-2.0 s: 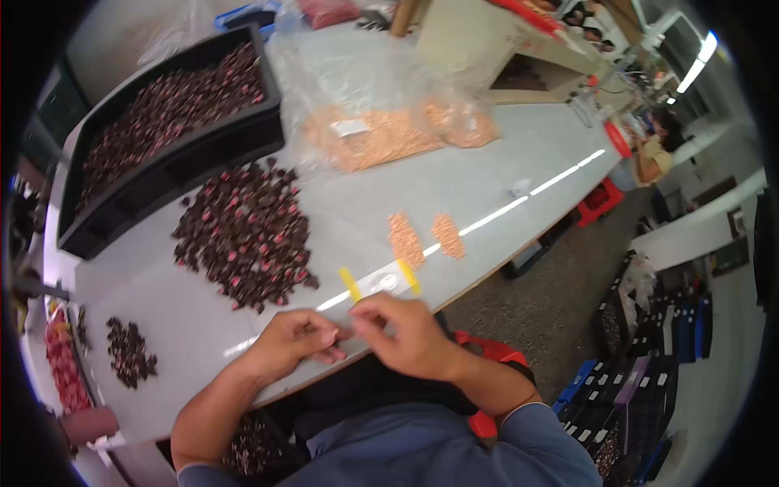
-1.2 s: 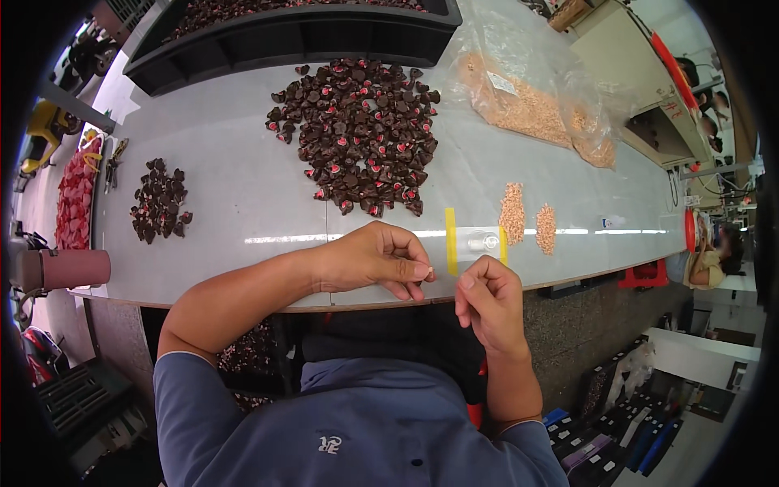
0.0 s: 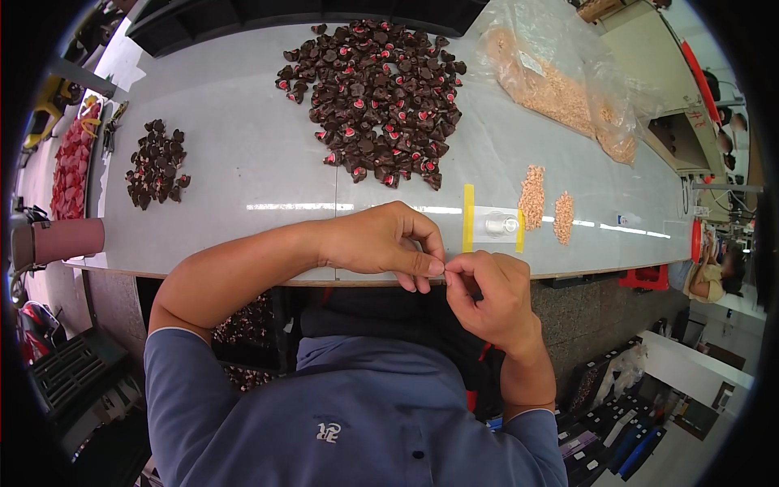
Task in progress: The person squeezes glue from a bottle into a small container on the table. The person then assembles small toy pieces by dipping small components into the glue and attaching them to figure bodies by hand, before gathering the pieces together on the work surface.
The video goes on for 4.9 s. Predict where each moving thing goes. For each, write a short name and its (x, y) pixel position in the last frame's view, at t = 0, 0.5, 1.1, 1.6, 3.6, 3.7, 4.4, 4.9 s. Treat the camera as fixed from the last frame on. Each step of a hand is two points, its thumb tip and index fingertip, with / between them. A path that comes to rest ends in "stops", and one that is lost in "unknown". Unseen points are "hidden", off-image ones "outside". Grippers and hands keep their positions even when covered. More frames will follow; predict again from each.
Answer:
small dark brown toy figure body: (441, 268) (441, 265) (441, 261) (443, 253) (453, 243) (453, 242) (447, 265) (266, 214)
tiny peach toy component: (444, 265) (446, 262) (495, 248) hidden (441, 240) (440, 239) (455, 239) hidden
left hand: (444, 269)/(437, 272) (443, 265)/(438, 267) (444, 264)/(441, 267) (442, 259)/(453, 253) (437, 246)/(448, 240) (436, 246)/(447, 240) (444, 240)/(451, 234) (200, 155)/(198, 140)
right hand: (454, 270)/(457, 268) (453, 267)/(457, 263) (507, 250)/(510, 250) (525, 233)/(529, 230) (460, 276)/(449, 246) (460, 275)/(448, 245) (515, 296)/(510, 292) (515, 274)/(503, 267)

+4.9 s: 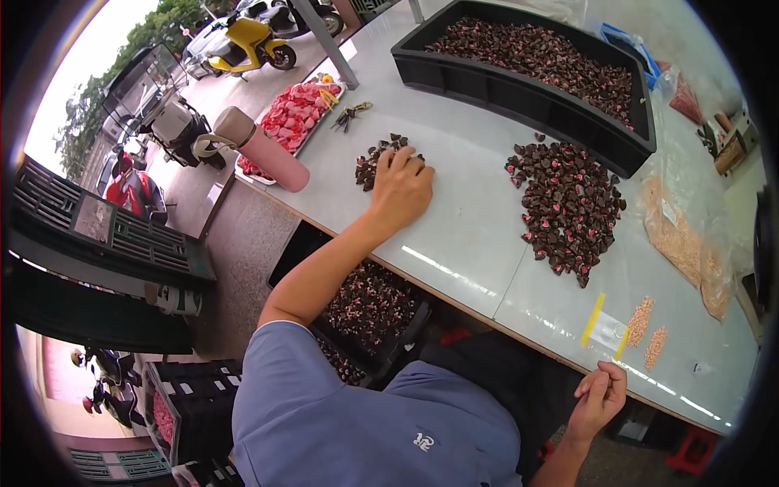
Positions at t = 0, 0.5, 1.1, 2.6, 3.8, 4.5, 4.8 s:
small dark brown toy figure body: (497, 241) (413, 173) (413, 173) (413, 173) (413, 173) hidden hidden
small pile of dark brown toy figures: (382, 163) (382, 163) (376, 183) (352, 205) (367, 216) (332, 226) hidden
left hand: (427, 181)/(432, 169) (398, 117)/(400, 111) (414, 177)/(408, 163) (392, 214)/(399, 198) (351, 176)/(350, 165) (342, 222)/(337, 218) (346, 188)/(337, 181)
right hand: (606, 371)/(600, 365) (596, 368)/(590, 362) (589, 362)/(584, 357) (585, 358)/(580, 353) (588, 348)/(582, 343) stops

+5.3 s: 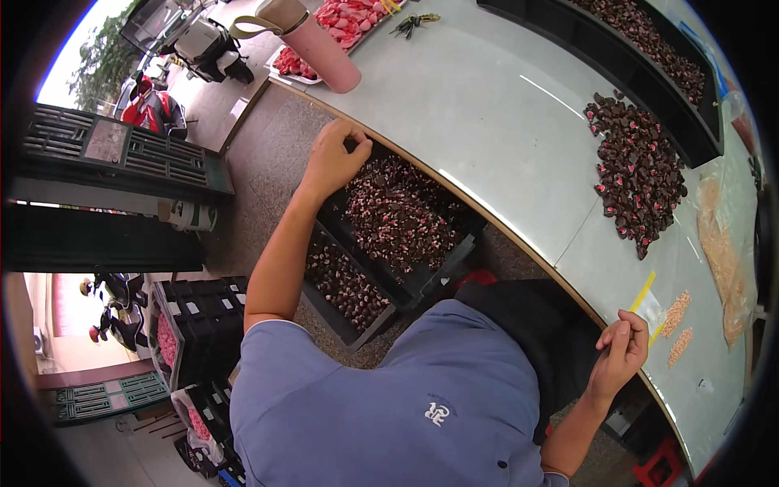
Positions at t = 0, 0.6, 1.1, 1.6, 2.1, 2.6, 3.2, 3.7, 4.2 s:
large pile of brown and pink toy bodies: (635, 168) (646, 180) (634, 166) (642, 159) (618, 166) (615, 164) (607, 163) (609, 164) (612, 169)
left hand: (367, 143)/(360, 139) (638, 188)/(653, 158) (640, 248)/(667, 211) (622, 261)/(648, 235) (619, 127)/(626, 104) (615, 100)/(616, 79) (615, 107)/(612, 92) (630, 119)/(632, 108) (634, 125)/(637, 114)
right hand: (626, 321)/(620, 312) (614, 349)/(614, 340) (616, 335)/(622, 328) (609, 337)/(616, 330) (626, 346)/(632, 343) (626, 344)/(632, 341) (625, 345)/(630, 339) (618, 261)/(638, 248) (655, 153)/(674, 156)

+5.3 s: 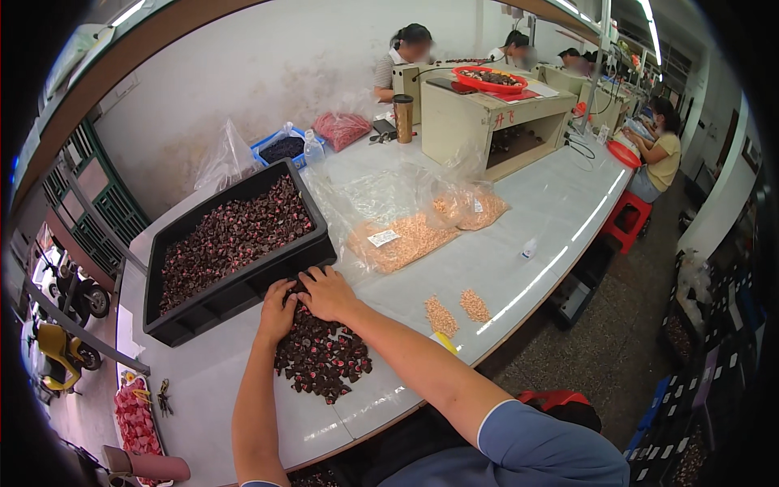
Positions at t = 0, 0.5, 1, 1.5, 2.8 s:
large pile of brown and pink toy bodies: (319, 341) (317, 350) (311, 347) (323, 343) (319, 357)
left hand: (293, 296)/(292, 282) (290, 314)/(291, 300) (273, 340)/(260, 319) (276, 347)/(262, 325) (263, 355)/(250, 341)
right hand: (302, 294)/(304, 272) (294, 312)/(297, 291) (310, 303)/(327, 278) (274, 352)/(281, 316) (457, 104)/(471, 92)

